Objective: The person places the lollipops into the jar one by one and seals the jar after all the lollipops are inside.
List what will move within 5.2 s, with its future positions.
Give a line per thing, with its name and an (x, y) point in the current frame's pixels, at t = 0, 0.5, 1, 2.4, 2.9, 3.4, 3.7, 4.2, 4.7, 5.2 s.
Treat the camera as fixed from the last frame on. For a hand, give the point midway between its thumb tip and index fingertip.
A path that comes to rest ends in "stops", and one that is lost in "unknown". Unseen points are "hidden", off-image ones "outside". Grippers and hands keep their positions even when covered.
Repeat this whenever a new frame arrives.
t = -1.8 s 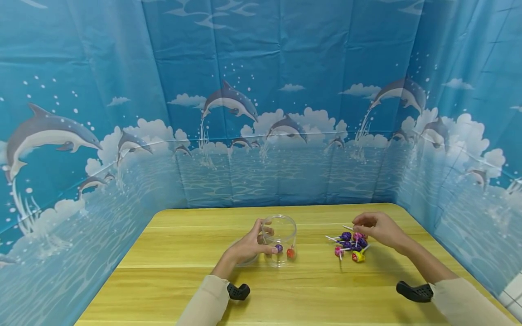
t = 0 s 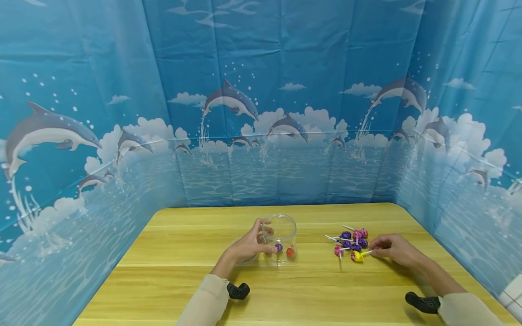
yellow lollipop: (357, 257) (355, 252) (357, 242) (328, 215) (309, 212) (291, 214) (281, 217) (273, 226) (269, 235) (267, 242)
right hand: (378, 251) (378, 248) (380, 237) (351, 208) (332, 204) (314, 206) (303, 208) (294, 215) (282, 225) (278, 231)

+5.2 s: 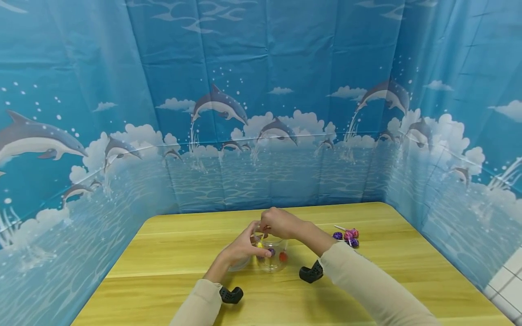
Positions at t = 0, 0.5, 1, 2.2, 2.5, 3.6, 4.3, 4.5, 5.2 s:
right hand: (270, 234) (269, 234) (279, 226) (309, 217) (325, 217) (357, 241) (353, 246) (353, 240) (359, 223)

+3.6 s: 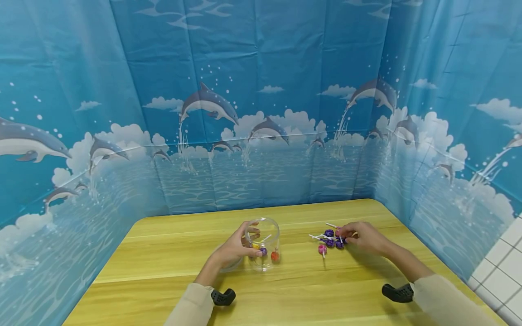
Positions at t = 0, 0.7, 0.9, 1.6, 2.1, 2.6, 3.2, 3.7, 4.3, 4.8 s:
pink lollipop: (339, 233) (338, 233) (338, 233) (339, 231) (334, 225) (323, 219) (300, 212) (284, 211) (261, 227) (251, 243)
right hand: (348, 238) (344, 243) (344, 237) (349, 220) (350, 216) (339, 208) (316, 200) (300, 199) (274, 213) (259, 232)

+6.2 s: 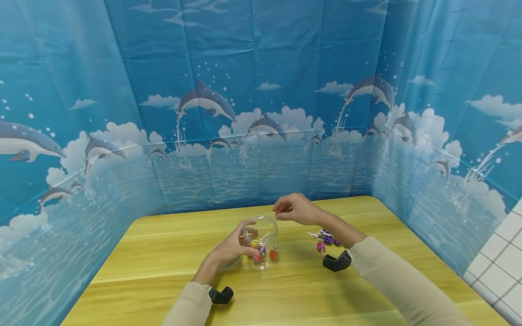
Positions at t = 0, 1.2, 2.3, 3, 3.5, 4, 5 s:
pink lollipop: (342, 228) (342, 228) hidden hidden (337, 219) (326, 215) (289, 204)
right hand: (282, 216) (322, 208) (336, 219) (334, 217) (340, 205) (337, 203) (303, 193)

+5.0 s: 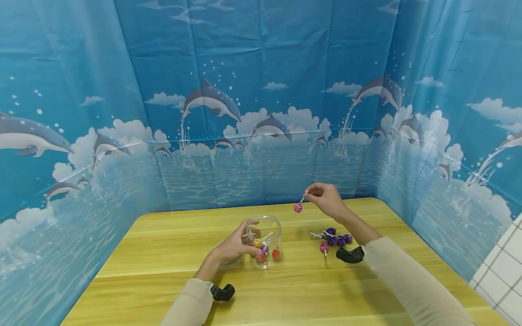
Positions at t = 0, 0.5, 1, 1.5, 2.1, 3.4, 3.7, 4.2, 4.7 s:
pink lollipop: (298, 207) (284, 211) (275, 218) (269, 226) (267, 235) (276, 248) stops
right hand: (312, 195) (298, 198) (288, 204) (280, 213) (273, 222) (294, 215) (304, 214) (326, 218) (337, 231)

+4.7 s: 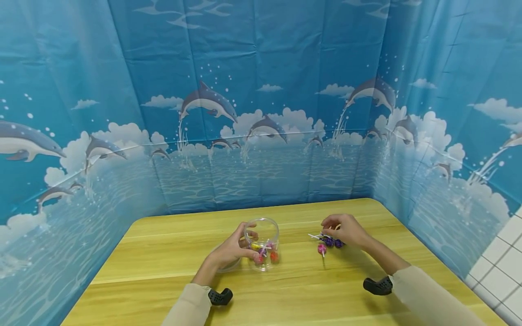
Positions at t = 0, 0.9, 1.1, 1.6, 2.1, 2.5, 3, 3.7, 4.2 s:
purple lollipop: (338, 244) (338, 242) (338, 240) (334, 235) (327, 231) (321, 228) (308, 223) (286, 217) (269, 222)
right hand: (330, 229) (333, 230) (337, 227) (338, 221) (334, 218) (328, 215) (315, 211) (293, 204) (275, 210)

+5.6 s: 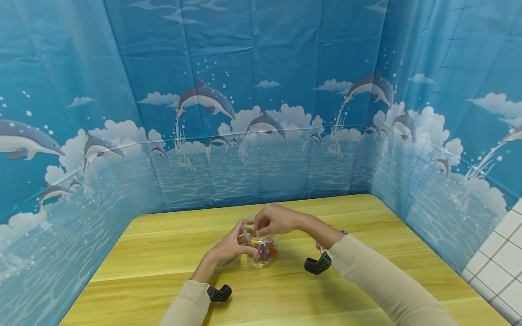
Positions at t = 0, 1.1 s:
right hand: (264, 234) (298, 218)

